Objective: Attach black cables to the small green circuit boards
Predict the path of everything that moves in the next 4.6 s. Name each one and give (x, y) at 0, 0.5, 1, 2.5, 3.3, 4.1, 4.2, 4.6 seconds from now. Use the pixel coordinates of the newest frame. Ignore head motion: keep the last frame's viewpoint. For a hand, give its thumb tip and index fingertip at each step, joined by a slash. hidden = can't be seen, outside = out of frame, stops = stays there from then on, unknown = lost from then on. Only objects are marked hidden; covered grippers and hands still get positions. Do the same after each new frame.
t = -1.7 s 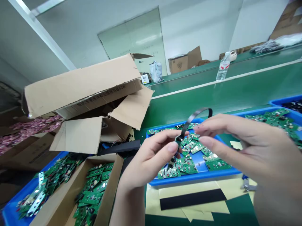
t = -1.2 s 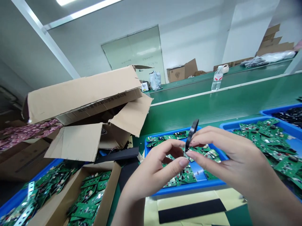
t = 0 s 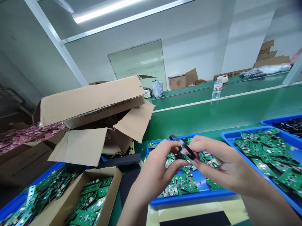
small green circuit board: (182, 156) (165, 143) (176, 153) (191, 169) (188, 155) (189, 162) (190, 163) (182, 156)
black flat cable strip: (182, 144) (204, 184) (208, 189) (231, 194) (234, 200) (202, 184) (202, 182) (204, 144)
left hand: (186, 160)/(184, 151) (170, 149)/(169, 136) (183, 161)/(182, 146) (189, 173)/(194, 148) (190, 161)/(185, 143) (189, 174)/(193, 154) (190, 176)/(194, 156) (188, 167)/(189, 148)

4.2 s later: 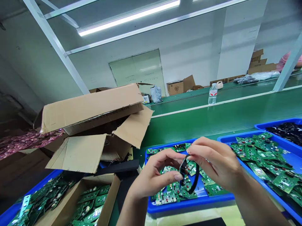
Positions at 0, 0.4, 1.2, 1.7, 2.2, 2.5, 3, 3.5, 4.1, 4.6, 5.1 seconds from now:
small green circuit board: (184, 167) (176, 161) (176, 161) (175, 158) (169, 153) (176, 157) (180, 163) (181, 164) (184, 169) (181, 176) (181, 179)
black flat cable strip: (194, 185) (196, 149) (191, 138) (183, 161) (188, 189) (191, 190) (203, 196) (199, 201) (203, 197) (170, 136) (165, 136)
left hand: (184, 179)/(187, 160) (182, 172)/(183, 153) (181, 172)/(185, 152) (179, 165)/(183, 147) (171, 157)/(173, 142) (175, 162)/(179, 149) (181, 169)/(182, 150) (186, 177)/(187, 151) (191, 175)/(190, 149) (183, 171)/(188, 151) (184, 172)/(188, 155)
right hand: (192, 153)/(186, 157) (220, 140)/(220, 133) (194, 162)/(192, 170) (194, 166)/(183, 169) (224, 183)/(203, 178) (185, 167)/(188, 173) (185, 168)/(191, 178) (182, 169)/(187, 177) (183, 169)/(193, 174) (190, 162)/(194, 134) (187, 164)/(191, 135)

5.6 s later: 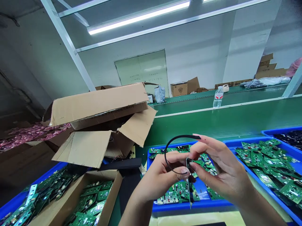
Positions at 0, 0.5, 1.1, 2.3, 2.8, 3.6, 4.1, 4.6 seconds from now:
small green circuit board: (190, 182) (191, 172) (200, 169) hidden hidden hidden hidden hidden
black flat cable strip: (170, 141) (172, 136) (175, 130) (250, 131) (199, 122) (182, 131) (184, 175) (181, 176)
small green circuit board: hidden hidden hidden hidden (187, 155) (183, 160) (172, 152) (173, 153)
left hand: (194, 173)/(200, 160) (198, 167)/(201, 155) (197, 156)/(201, 149) (189, 179)/(187, 170) (180, 157)/(185, 156) (193, 163)/(195, 165) (184, 152)/(182, 153) (184, 153)/(179, 159)
right hand: (194, 164)/(196, 138) (193, 157)/(192, 134) (198, 150)/(193, 127) (250, 129)/(250, 126) (204, 137)/(204, 121) (195, 141)/(189, 131) (190, 151)/(184, 152) (188, 147)/(183, 151)

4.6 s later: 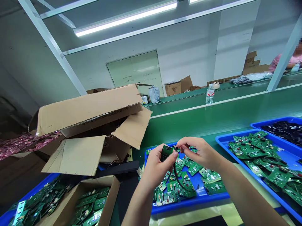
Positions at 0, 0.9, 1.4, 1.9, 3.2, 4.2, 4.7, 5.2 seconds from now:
black flat cable strip: (177, 177) (176, 167) (173, 166) (205, 175) (206, 185) (205, 174) (193, 160) (186, 141)
small green circuit board: (168, 154) (162, 151) (164, 153) (166, 159) (173, 165) (176, 164) (177, 165) (176, 159)
left hand: (179, 154)/(174, 159) (173, 148)/(170, 151) (175, 148)/(171, 151) (173, 149)/(177, 156) (179, 154)/(186, 152) (179, 151)/(180, 163) (180, 154)/(189, 165) (176, 153)/(188, 163)
right hand: (182, 147)/(178, 151) (180, 149)/(176, 149) (173, 154)/(175, 161) (185, 155)/(190, 163) (183, 156)/(188, 168) (185, 150)/(188, 156) (188, 146)/(179, 139) (192, 151)/(189, 155)

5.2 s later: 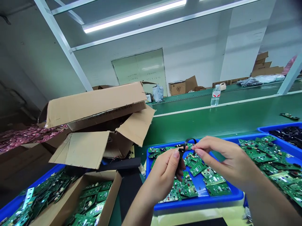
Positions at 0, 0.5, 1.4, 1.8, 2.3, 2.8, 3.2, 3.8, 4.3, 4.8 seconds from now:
black flat cable strip: (191, 140) (189, 139) (220, 168) (214, 183) (228, 188) (225, 187) (221, 194) (210, 183) (208, 180) (186, 147)
small green circuit board: (180, 157) (185, 158) (182, 155) (181, 153) (185, 159) (185, 162) (185, 164) (184, 162) (181, 165) (176, 163)
left hand: (181, 151)/(192, 162) (188, 158)/(193, 148) (182, 159)/(187, 147) (178, 157)/(184, 145) (190, 169)/(189, 147) (189, 173)/(191, 151) (193, 176)/(194, 154) (184, 154)/(198, 158) (184, 150)/(192, 158) (178, 147)/(187, 146)
right hand: (198, 150)/(194, 154) (193, 150)/(192, 158) (194, 151)/(190, 161) (192, 160)/(197, 170) (192, 165)/(200, 175) (191, 169)/(201, 177) (186, 170)/(197, 177) (187, 154)/(192, 164) (192, 153)/(191, 158) (190, 150)/(185, 150)

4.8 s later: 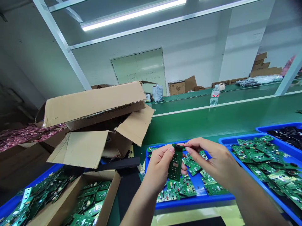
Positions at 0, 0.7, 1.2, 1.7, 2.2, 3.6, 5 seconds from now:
black flat cable strip: (185, 147) (185, 153) (213, 145) (207, 177) (211, 182) (216, 183) (214, 190)
small green circuit board: (175, 163) (177, 166) (178, 155) (179, 154) (180, 158) (184, 159) (187, 155)
left hand: (177, 146)/(186, 146) (183, 155)/(189, 175) (182, 163)/(183, 150) (176, 158)/(181, 152) (186, 166)/(183, 151) (191, 168)/(185, 152) (194, 168)/(194, 152)
right hand: (189, 150)/(184, 149) (188, 151)/(181, 140) (201, 125)/(189, 132) (188, 164)/(190, 170) (187, 166)/(194, 174) (191, 164)/(198, 176) (190, 159)/(201, 170)

